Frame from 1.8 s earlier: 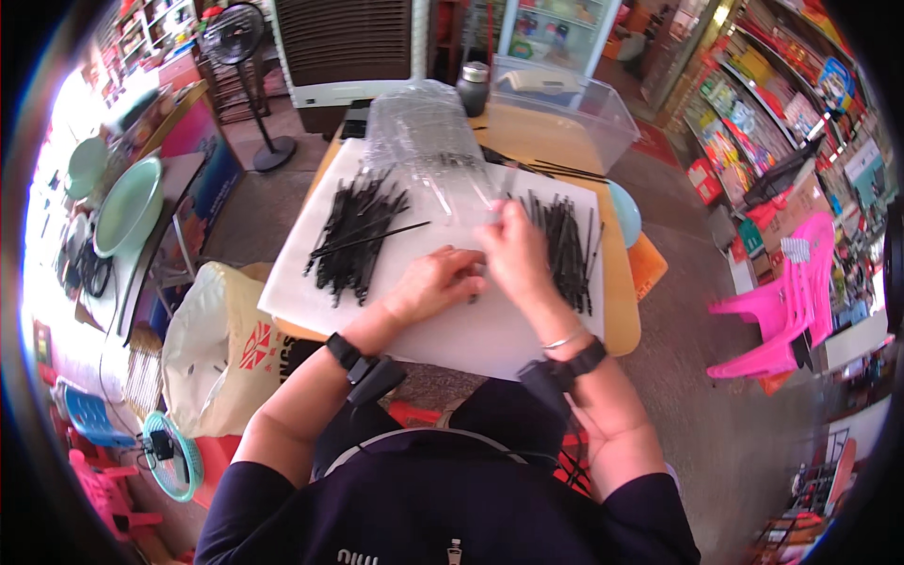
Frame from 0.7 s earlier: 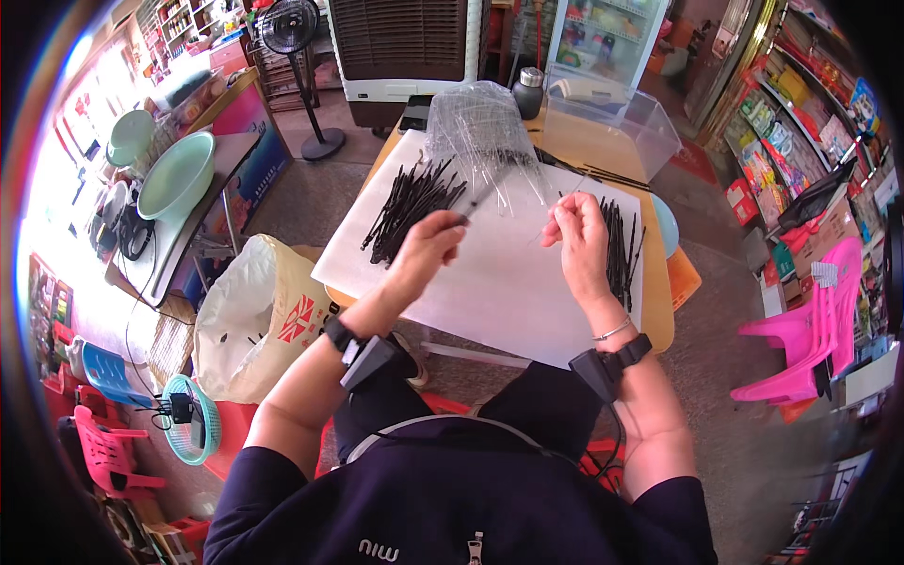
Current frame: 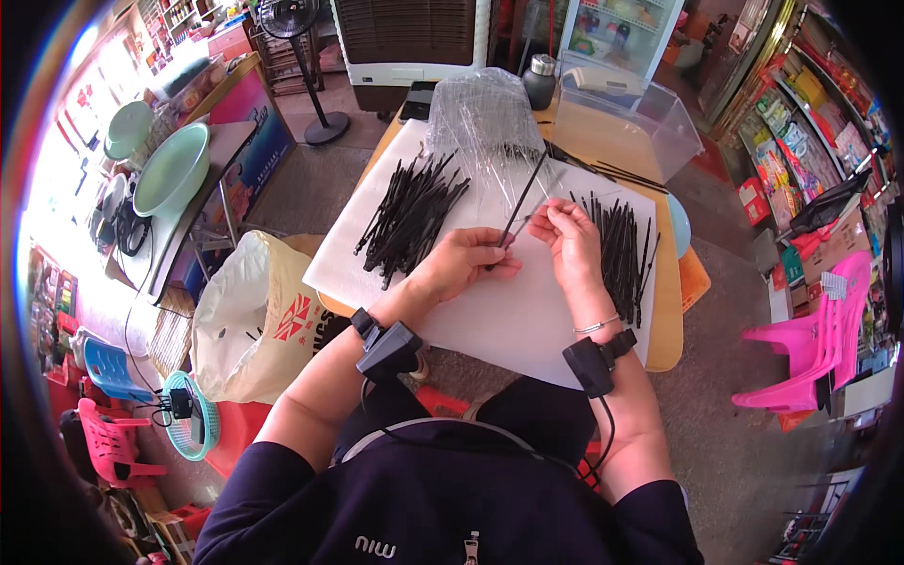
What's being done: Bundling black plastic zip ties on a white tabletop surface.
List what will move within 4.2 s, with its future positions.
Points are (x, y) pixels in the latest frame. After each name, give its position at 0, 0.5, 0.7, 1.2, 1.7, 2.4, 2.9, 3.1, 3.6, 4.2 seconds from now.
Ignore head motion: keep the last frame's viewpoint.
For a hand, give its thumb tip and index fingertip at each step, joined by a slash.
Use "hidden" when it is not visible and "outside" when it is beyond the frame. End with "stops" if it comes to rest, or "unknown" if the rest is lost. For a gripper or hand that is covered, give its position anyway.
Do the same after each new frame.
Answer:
hinged black plastic tie: (516, 215) (506, 224) (506, 226) (510, 234) (511, 237) (480, 238) (493, 238) (494, 236) (503, 231) (593, 256)
thin silver wire: (549, 194) (534, 226) (531, 229) (527, 243) hidden hidden hidden hidden hidden hidden
left hand: (501, 250)/(513, 237) (498, 248)/(511, 230) (501, 250)/(514, 230) (503, 256)/(517, 235) (502, 259)/(517, 235) (492, 234)/(488, 233) (504, 246)/(506, 249) (502, 250)/(505, 250) (508, 249)/(512, 243) (555, 245)/(557, 253)
right hand: (553, 208)/(551, 204) (537, 223)/(530, 217) (536, 225)/(530, 220) (534, 225)/(529, 222) (534, 225)/(529, 222) (521, 241)/(516, 222) (521, 240)/(520, 233) (529, 233)/(523, 226) (523, 233)/(522, 243) (598, 227)/(603, 221)

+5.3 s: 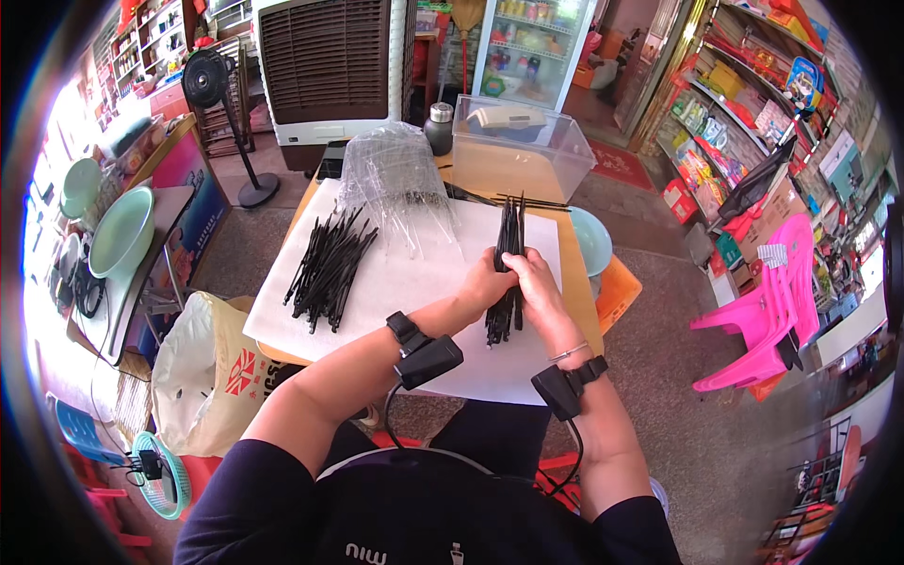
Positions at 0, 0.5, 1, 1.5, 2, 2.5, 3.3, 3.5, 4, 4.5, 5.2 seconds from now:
bundle of black plastic ties: (507, 268) (512, 244) (510, 247) (519, 253) (508, 249) (488, 88) (493, 180) stops
left hand: (517, 273)/(507, 257) (519, 272)/(507, 231) (522, 286)/(514, 263) (525, 302)/(522, 273) (517, 317)/(520, 273) (379, 259)/(386, 253) (340, 253)/(346, 248) (332, 251)/(338, 247) (326, 310)/(315, 290) (303, 300)/(303, 289) (412, 274)/(412, 275)
right hand: (506, 255)/(506, 255) (485, 257)/(521, 220) (507, 238)/(514, 218) (502, 252)/(524, 211) (488, 247)/(499, 225) (500, 104)/(496, 80) (480, 134)/(484, 150) (500, 157)/(499, 157) (453, 206)/(448, 196) (379, 313)/(379, 319) (433, 232)/(440, 225)

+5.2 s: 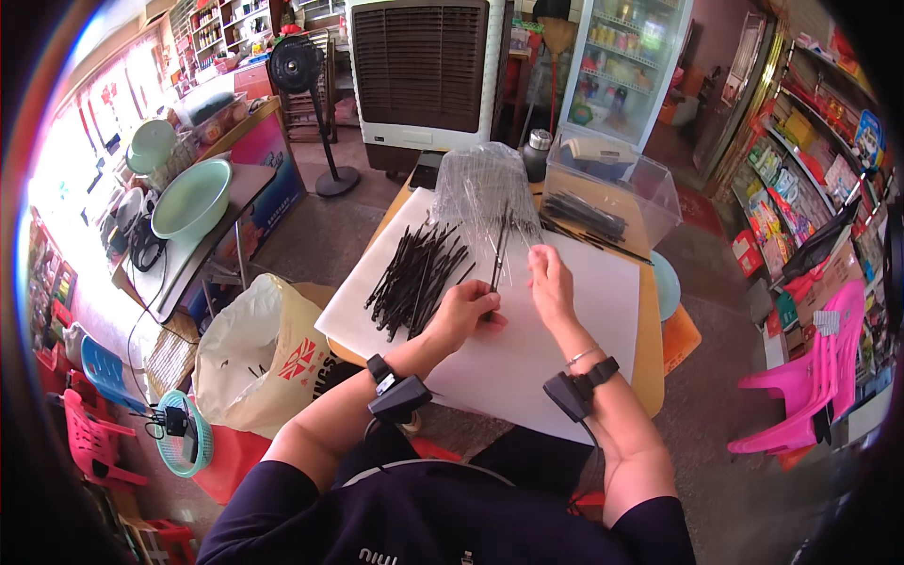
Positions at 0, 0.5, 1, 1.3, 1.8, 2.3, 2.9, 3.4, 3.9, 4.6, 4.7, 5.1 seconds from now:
hinged black plastic tie: (499, 261) (496, 247) (497, 253) (505, 260) (514, 273) (518, 278) (519, 280) (521, 280) (521, 284) (508, 285) stops
thin silver wire: (530, 240) (527, 278) (579, 263) (546, 266) (547, 274) (542, 283) (538, 288) (539, 287) (538, 287) hidden hidden hidden
left hand: (497, 298)/(496, 299) (498, 289)/(495, 284) (496, 293)/(500, 283) (501, 296)/(505, 284) (506, 306)/(514, 289) (509, 308)/(518, 290) (509, 310)/(521, 292) (509, 311)/(522, 293) (511, 312)/(522, 297) (511, 300)/(510, 300) stops
right hand: (524, 259)/(530, 253) (543, 315)/(538, 312) (602, 275)/(593, 274) (552, 278)/(552, 280) (539, 280)/(534, 278) (537, 284)/(532, 284) (537, 286)/(532, 286) (537, 286)/(531, 286) (535, 284)/(531, 287) (535, 288)/(524, 288) (536, 287)/(526, 288) (538, 289)/(531, 284)

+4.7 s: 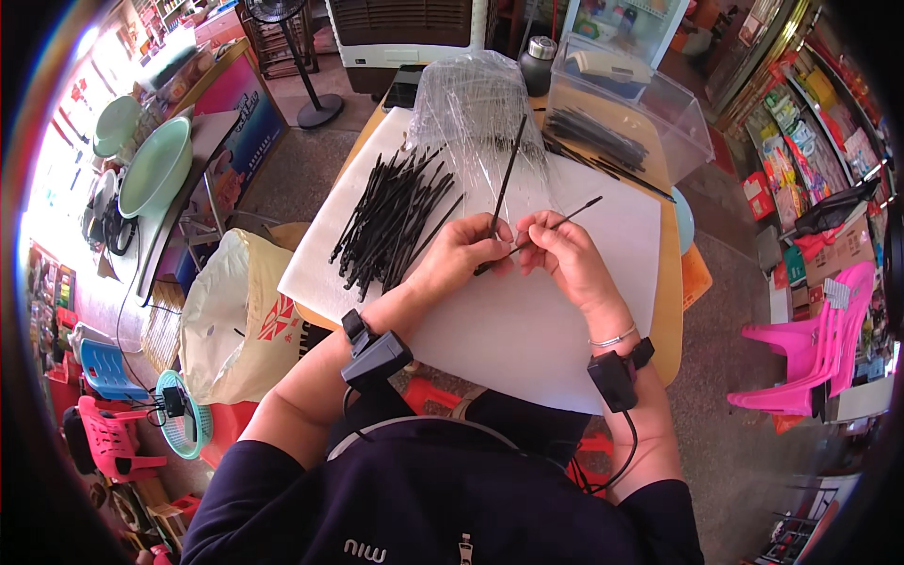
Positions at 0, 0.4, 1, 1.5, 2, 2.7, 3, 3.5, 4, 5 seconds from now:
hinged black plastic tie: (499, 230) (493, 228) (493, 230) (529, 216) (603, 291) (617, 262) stops
hinged black plastic tie: hidden hidden hidden hidden hidden (426, 185) (501, 186) (496, 182) (495, 182) (519, 226)
thin silver wire: hidden hidden hidden hidden hidden (520, 220) (540, 256) (569, 207) (544, 190) (543, 225)
left hand: (506, 242)/(505, 242) (505, 246)/(500, 246) (513, 243)/(514, 239) (523, 252)/(511, 244) (408, 271)/(392, 262) (410, 247)/(411, 229) (488, 234)/(491, 220) (488, 229)/(492, 220) (489, 231)/(494, 213) (502, 257)/(516, 232)
right hand: (537, 228)/(525, 227) (540, 229)/(532, 222) (521, 225)/(521, 231) (509, 219)/(532, 206) (580, 224)/(598, 208) (533, 243)/(534, 237) (579, 291)/(557, 279) (597, 195)/(584, 196) (546, 209)/(540, 211) (548, 212)/(541, 216)

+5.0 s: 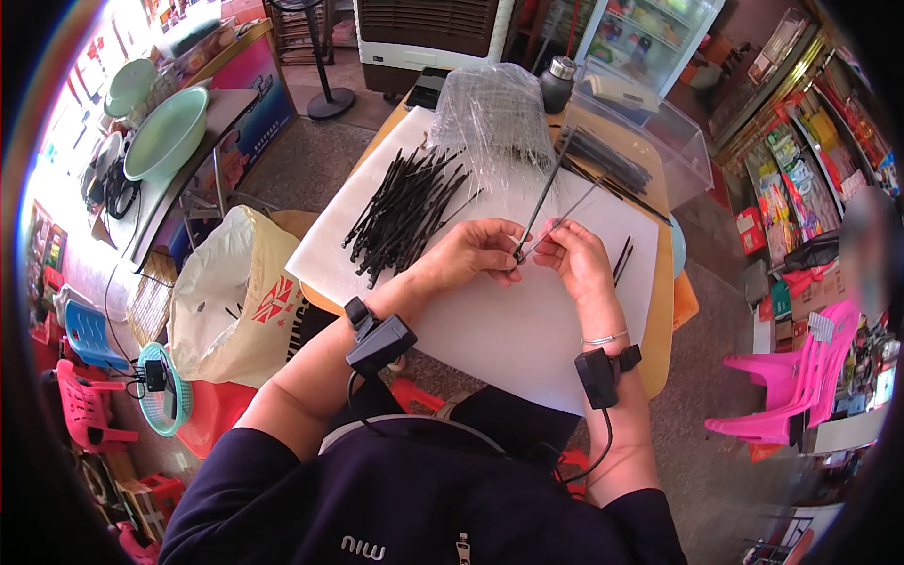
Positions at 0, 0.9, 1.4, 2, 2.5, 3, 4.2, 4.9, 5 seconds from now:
hinged black plastic tie: (530, 233) (508, 232) (497, 228) (500, 224) (641, 265) (634, 289) stops
hinged black plastic tie: hidden hidden hidden hidden hidden hidden (528, 188) (528, 220) (528, 222)
thin silver wire: hidden hidden hidden hidden hidden (558, 197) (585, 195) (560, 217) (561, 219)
left hand: (511, 260)/(527, 238) (516, 252)/(500, 252) (513, 252)/(509, 248) (512, 246)/(511, 242) (493, 240)/(489, 227) (395, 240)/(391, 220) (508, 233)/(517, 224) (514, 250)/(521, 230) (514, 251)/(522, 233)
right hand: (556, 223)/(549, 226) (529, 235)/(524, 233) (534, 236)/(522, 232) (524, 225)/(520, 230) (641, 247)/(640, 240) (553, 231)/(557, 228) (557, 208)/(553, 213) (561, 215)/(552, 220) (561, 216)/(552, 221)

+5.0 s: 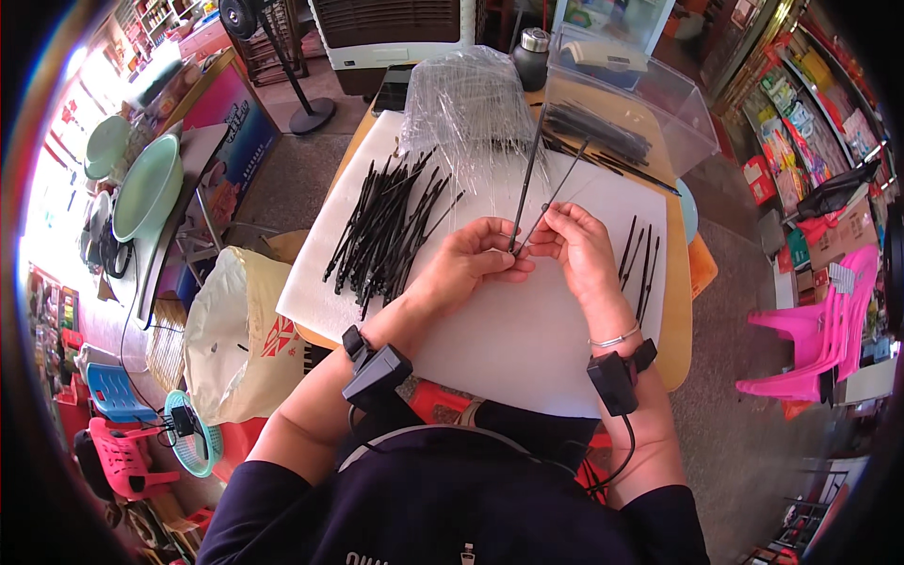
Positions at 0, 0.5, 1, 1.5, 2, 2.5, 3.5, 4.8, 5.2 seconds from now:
hinged black plastic tie: (520, 219) (522, 225) (525, 230) (526, 235) (504, 243) (486, 238) (490, 230) (633, 254) (629, 261)
thin silver wire: (555, 210) (548, 221) (539, 231) (534, 237) hidden hidden hidden hidden hidden
left hand: (508, 254)/(515, 232) (508, 260)/(515, 235) (510, 261)/(518, 236) (509, 265)/(521, 239) (513, 256)/(504, 254) (502, 245)/(496, 244) (504, 250)/(503, 247) (481, 253)/(480, 235) (388, 261)/(382, 256)
right hand: (555, 208)/(546, 214) (553, 214)/(545, 211) (548, 213)/(543, 213) (547, 214)/(541, 215) (545, 217)/(534, 208) (526, 248)/(519, 227) (532, 235)/(527, 231) (627, 245)/(638, 235) (513, 238)/(514, 236)

